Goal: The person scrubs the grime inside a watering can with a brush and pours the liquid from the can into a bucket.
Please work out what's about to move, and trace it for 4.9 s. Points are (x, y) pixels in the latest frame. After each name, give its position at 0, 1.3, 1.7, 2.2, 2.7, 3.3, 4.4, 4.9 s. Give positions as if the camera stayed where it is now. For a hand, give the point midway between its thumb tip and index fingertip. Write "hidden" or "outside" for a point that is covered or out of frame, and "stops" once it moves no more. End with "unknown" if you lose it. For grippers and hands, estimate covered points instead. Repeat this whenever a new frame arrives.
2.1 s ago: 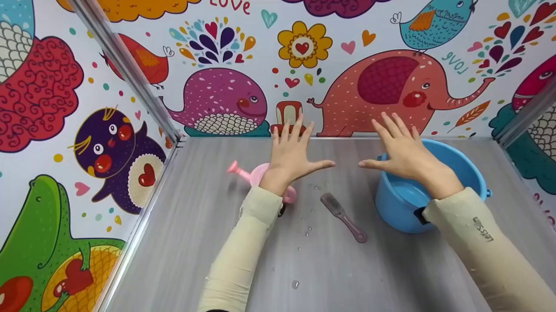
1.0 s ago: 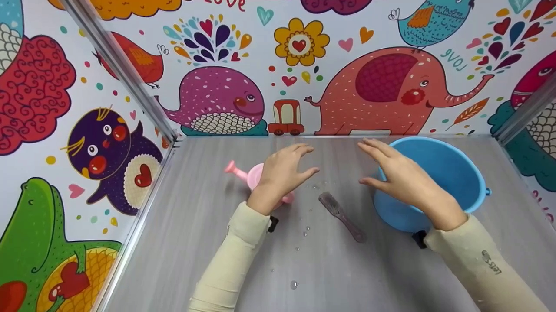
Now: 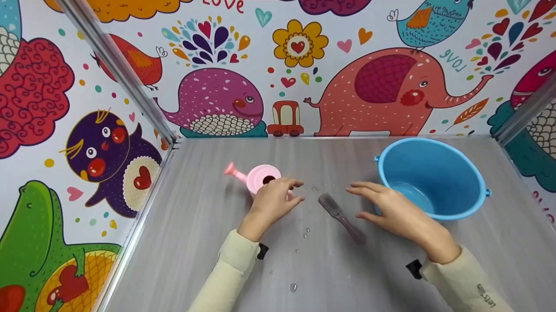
pink watering can: (261, 181) (261, 181) (261, 181) (261, 181) (266, 186) (266, 187) (270, 188) (273, 191)
mauve scrub brush: (341, 218) (341, 218) (341, 218) (341, 218) (341, 218) (339, 219) (329, 198) (301, 187)
left hand: (303, 195) (289, 209) (292, 206) (294, 202) (294, 195) (291, 200) (282, 212) (285, 217)
right hand: (350, 209) (355, 230) (356, 232) (356, 237) (356, 239) (356, 239) (347, 204) (315, 187)

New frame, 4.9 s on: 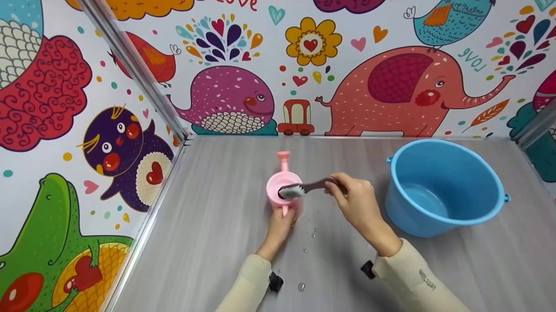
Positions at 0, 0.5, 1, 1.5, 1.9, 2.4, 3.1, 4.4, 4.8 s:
mauve scrub brush: (311, 186) (293, 179) (281, 187) (281, 184) (282, 181) (284, 177) (283, 181) (283, 186) (283, 188)
right hand: (325, 187) (294, 173) (277, 168) (275, 161) (284, 165) (283, 165) (281, 166) (282, 170) (283, 172)

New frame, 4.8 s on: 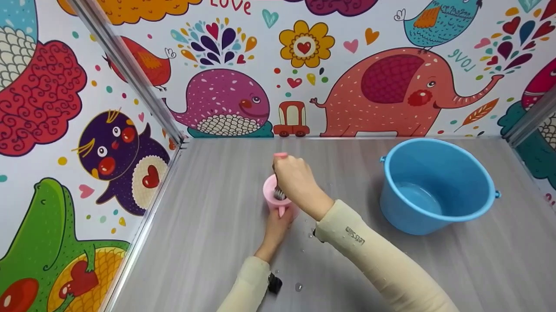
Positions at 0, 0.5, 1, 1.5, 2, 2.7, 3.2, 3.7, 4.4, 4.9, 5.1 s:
right hand: (279, 173) (278, 172) (278, 174) (279, 175) (285, 185) (282, 193) (281, 189) (281, 183) (283, 192) (281, 194) (274, 196)

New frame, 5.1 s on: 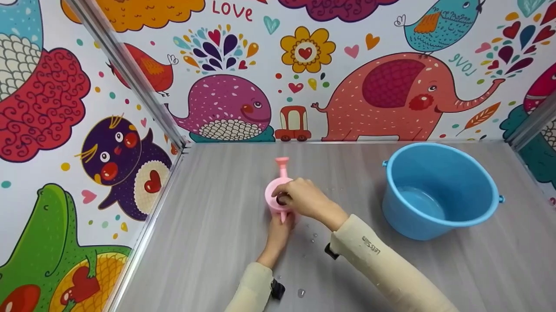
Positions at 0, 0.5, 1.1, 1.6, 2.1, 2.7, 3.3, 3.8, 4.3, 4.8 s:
pink watering can: (278, 197) (283, 197) (290, 193) (294, 192) (296, 192) stops
mauve scrub brush: (284, 199) (288, 194) (297, 196) (300, 195) (305, 192) (303, 196) stops
left hand: (292, 219) (292, 222) (300, 218) (304, 217) (302, 217) (305, 218) stops
right hand: (276, 201) (284, 192) (295, 199) (301, 200) (305, 192) (303, 201) (304, 200) (310, 194) (305, 201) (307, 201)

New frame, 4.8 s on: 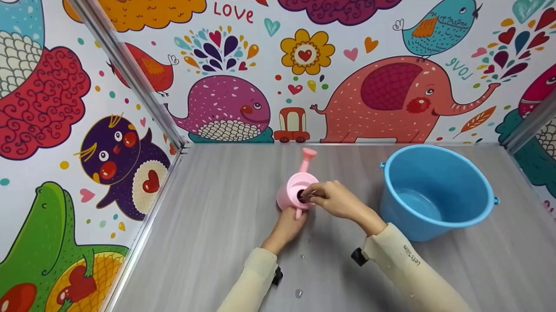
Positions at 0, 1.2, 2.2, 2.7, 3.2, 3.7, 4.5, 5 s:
right hand: (305, 202) (306, 200) (318, 194) (308, 201) (310, 201) (323, 192) (310, 199) (309, 201)

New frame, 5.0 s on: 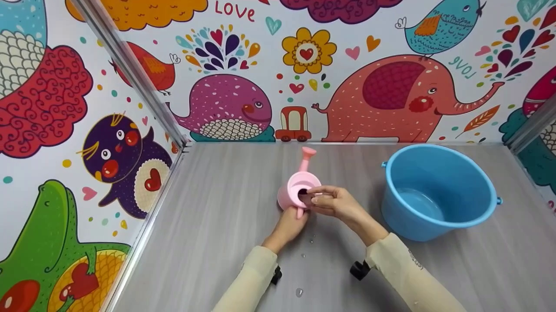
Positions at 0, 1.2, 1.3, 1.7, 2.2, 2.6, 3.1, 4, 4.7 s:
right hand: (310, 201) (317, 197) (314, 199) (308, 204) (311, 207) (312, 209) (312, 205) (309, 211) (311, 212)

